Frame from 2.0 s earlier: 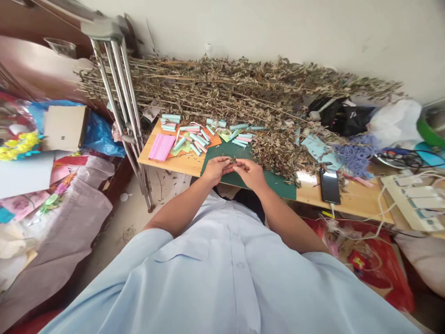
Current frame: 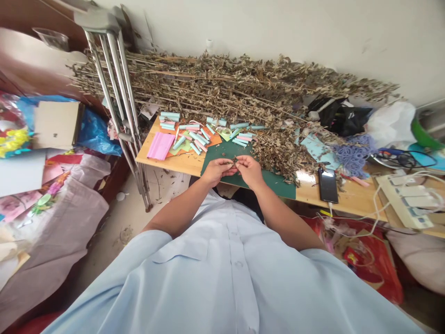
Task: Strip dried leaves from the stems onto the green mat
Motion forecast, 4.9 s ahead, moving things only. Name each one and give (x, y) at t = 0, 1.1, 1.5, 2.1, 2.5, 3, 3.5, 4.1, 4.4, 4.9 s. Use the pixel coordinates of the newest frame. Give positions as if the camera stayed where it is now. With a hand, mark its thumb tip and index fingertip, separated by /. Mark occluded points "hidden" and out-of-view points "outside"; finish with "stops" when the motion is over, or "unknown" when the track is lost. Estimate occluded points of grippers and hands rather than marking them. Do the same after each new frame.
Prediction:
right hand: (236, 165)/(237, 159) (241, 170)/(243, 165) (239, 170)/(240, 164) (243, 171)/(244, 167) (241, 191)/(239, 189) (262, 182)/(262, 182) (261, 182)/(262, 182) (250, 176)/(248, 167) (250, 171)/(247, 161) (237, 164)/(238, 158)

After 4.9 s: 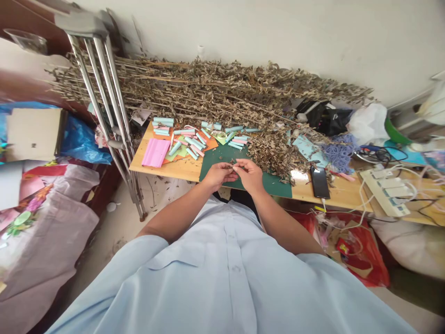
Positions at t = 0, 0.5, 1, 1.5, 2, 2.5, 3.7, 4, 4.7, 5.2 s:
left hand: (235, 169)/(234, 168) (229, 168)/(230, 167) (233, 167)/(235, 167) (240, 166)/(239, 166) (244, 174)/(243, 175) (241, 171)/(239, 173) (241, 171)/(237, 173) stops
right hand: (236, 167)/(236, 161) (230, 168)/(226, 169) (235, 171)/(230, 164) (242, 172)/(239, 168) (242, 167)/(238, 159) (242, 163)/(244, 159) (244, 165)/(246, 162) (241, 166)/(244, 162) (243, 167)/(245, 164) (237, 174)/(236, 170)

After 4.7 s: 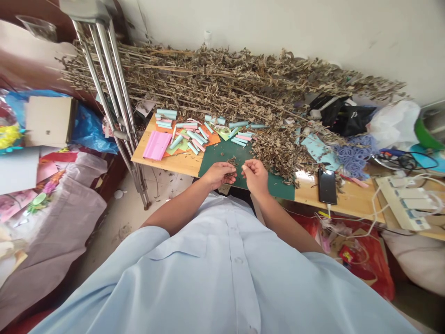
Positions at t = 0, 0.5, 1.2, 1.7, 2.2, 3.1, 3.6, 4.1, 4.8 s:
right hand: (243, 165)/(246, 162) (237, 172)/(236, 168) (239, 168)/(242, 162) (244, 166)/(246, 164) (242, 171)/(245, 170) (239, 174)/(233, 168) (240, 172)/(233, 172) (240, 171)/(234, 170) (235, 172)/(234, 174)

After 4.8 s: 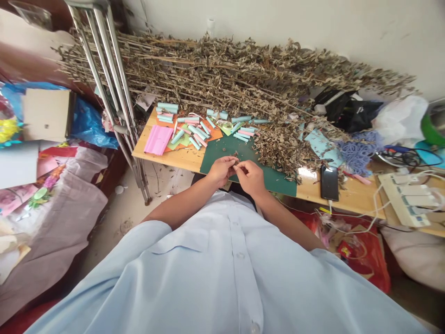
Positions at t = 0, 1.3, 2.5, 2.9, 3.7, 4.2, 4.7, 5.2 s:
left hand: (238, 161)/(237, 160) (243, 167)/(242, 168) (239, 164)/(240, 163) (241, 166)/(242, 163) (241, 167)/(240, 164) stops
right hand: (237, 167)/(236, 170) (249, 160)/(249, 165) (240, 167)/(237, 168) (242, 167)/(238, 167) (241, 168)/(240, 167) (243, 167)/(240, 167) (244, 164)/(242, 166) (242, 168)/(237, 169)

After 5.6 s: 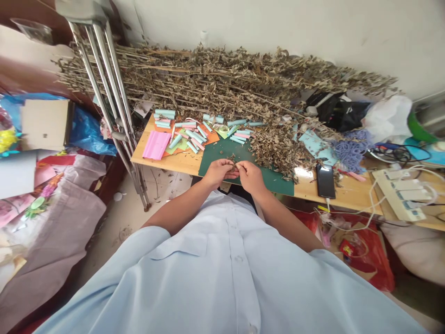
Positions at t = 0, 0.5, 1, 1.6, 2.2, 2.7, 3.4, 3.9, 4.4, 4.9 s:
right hand: (239, 166)/(235, 167) (235, 167)/(232, 169) (235, 170)/(232, 165) (234, 167)/(230, 163) (233, 168)/(230, 165) (232, 166)/(231, 164) (232, 164)/(234, 162) (234, 161)/(237, 160) (235, 162)/(237, 159) (233, 165)/(234, 162)

